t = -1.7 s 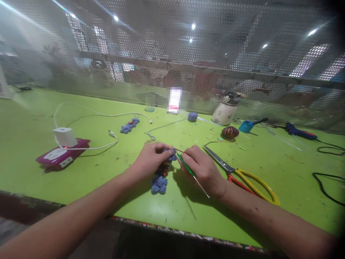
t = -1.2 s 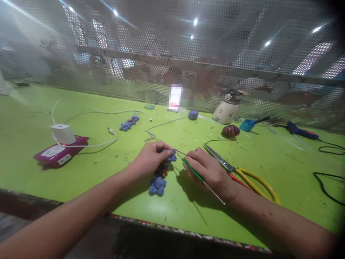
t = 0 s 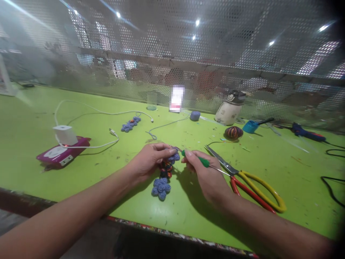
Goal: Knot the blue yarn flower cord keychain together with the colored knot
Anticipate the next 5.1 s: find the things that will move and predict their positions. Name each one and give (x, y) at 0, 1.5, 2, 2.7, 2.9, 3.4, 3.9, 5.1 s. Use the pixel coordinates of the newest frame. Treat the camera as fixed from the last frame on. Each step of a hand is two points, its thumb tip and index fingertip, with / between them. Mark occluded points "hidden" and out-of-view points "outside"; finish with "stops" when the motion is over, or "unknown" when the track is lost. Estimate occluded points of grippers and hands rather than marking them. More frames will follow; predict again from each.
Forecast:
blue yarn flower keychain with multicolored knot: (165, 171) (164, 177) (164, 178) (164, 183) (164, 182) (163, 182) (165, 178) (168, 177)
green-handled crochet hook: (199, 160) (209, 175) (208, 178) (214, 169) (212, 166) (203, 168) (259, 110) (209, 139)
left hand: (179, 151)/(176, 152) (181, 161)/(176, 161) (180, 161)/(177, 161) (181, 165)/(178, 164) (181, 166)/(179, 164) (182, 166)/(177, 164) (179, 160)/(176, 159) (183, 170)/(182, 158)
right hand: (186, 151)/(186, 166) (197, 169)/(200, 180) (197, 174)/(194, 178) (201, 167)/(206, 179) (200, 165)/(201, 177) (194, 166)/(193, 165) (246, 109)/(243, 117) (190, 145)/(190, 145)

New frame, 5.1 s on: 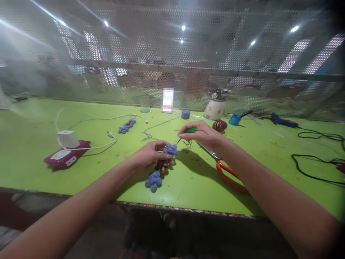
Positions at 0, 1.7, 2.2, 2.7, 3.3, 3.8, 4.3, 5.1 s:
green-handled crochet hook: (191, 130) (191, 150) stops
left hand: (174, 159)/(174, 150) (157, 156)/(155, 160) (163, 156)/(159, 157) (168, 150)/(163, 150) (168, 146)/(169, 149) (173, 155)/(168, 151) (169, 153)/(170, 148) (167, 152)/(169, 148)
right hand: (178, 137)/(179, 137) (191, 144)/(182, 141) (174, 157)/(165, 156) (168, 148)/(168, 154) (165, 146)/(167, 146) (167, 145)/(170, 149) (168, 144)/(172, 149) (170, 151)/(168, 144)

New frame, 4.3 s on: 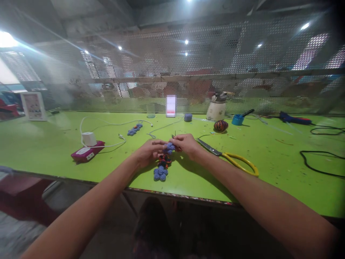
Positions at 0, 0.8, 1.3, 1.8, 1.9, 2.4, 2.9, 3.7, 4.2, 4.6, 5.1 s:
blue yarn flower keychain with multicolored knot: (164, 160) (165, 159) (164, 160) (164, 160) (165, 160) (164, 158) (159, 153) (158, 155) (159, 152) (162, 156) (163, 157)
left hand: (168, 148)/(170, 145) (167, 148)/(169, 144) (168, 149)/(167, 146) (167, 148)/(167, 146) (167, 148)/(167, 146) (162, 145)/(163, 143) (158, 142)/(156, 140) (159, 142)/(158, 139) (160, 141)/(159, 138) (168, 143)/(167, 140) (166, 158)/(165, 152)
right hand: (168, 141)/(172, 145) (171, 147)/(169, 142) (169, 147)/(164, 140) (169, 150)/(166, 143) (169, 150)/(167, 143) (168, 149)/(167, 148) (162, 163)/(161, 148) (159, 171)/(153, 168) (168, 150)/(167, 151) (164, 142)/(165, 142) (167, 143)/(169, 141)

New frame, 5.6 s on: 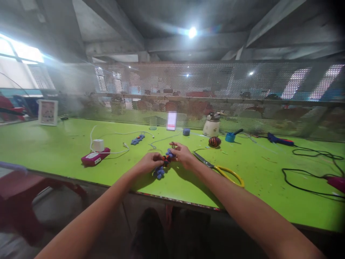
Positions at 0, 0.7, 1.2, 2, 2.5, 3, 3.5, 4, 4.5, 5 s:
left hand: (165, 164)/(165, 164) (166, 164)/(168, 160) (165, 161)/(168, 159) (165, 160)/(165, 161) (163, 157)/(165, 159) (166, 166)/(166, 156) (164, 160)/(165, 156) (166, 167)/(166, 152) (164, 166)/(166, 151) (161, 164)/(163, 153)
right hand: (169, 150)/(169, 145) (172, 149)/(172, 145) (170, 151)/(171, 147) (170, 152)/(170, 147) (169, 154)/(169, 150) (169, 154)/(169, 150) (168, 155)/(168, 150) (165, 156)/(165, 150) stops

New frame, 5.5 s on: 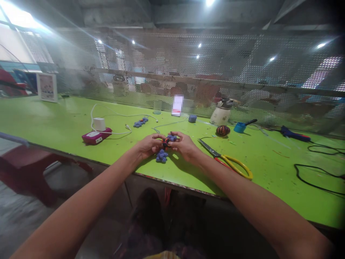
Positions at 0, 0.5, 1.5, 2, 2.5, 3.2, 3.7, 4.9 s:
left hand: (165, 146)/(165, 138) (165, 149)/(167, 138) (168, 144)/(167, 140) (168, 146)/(168, 143) (172, 139)/(170, 135) (173, 138)/(172, 137) (170, 136)/(168, 136) (170, 136)/(170, 137)
right hand: (167, 144)/(169, 134) (169, 145)/(170, 135) (168, 144)/(169, 136) (170, 139)/(173, 138) (172, 141)/(173, 132) (172, 137)/(176, 141) (170, 138)/(174, 141) (171, 142)/(173, 142)

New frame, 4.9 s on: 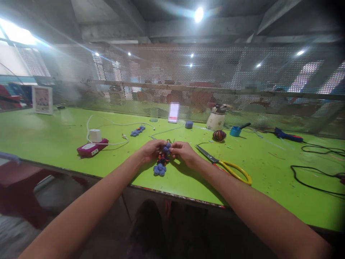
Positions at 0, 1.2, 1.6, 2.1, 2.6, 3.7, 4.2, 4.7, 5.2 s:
left hand: (168, 145)/(168, 145) (168, 145)/(169, 144) (169, 148)/(169, 146) (169, 149)/(168, 147) (169, 147)/(170, 146) (168, 145)/(169, 147) (168, 147)/(166, 147) (169, 147)/(168, 148) (166, 154)/(168, 148)

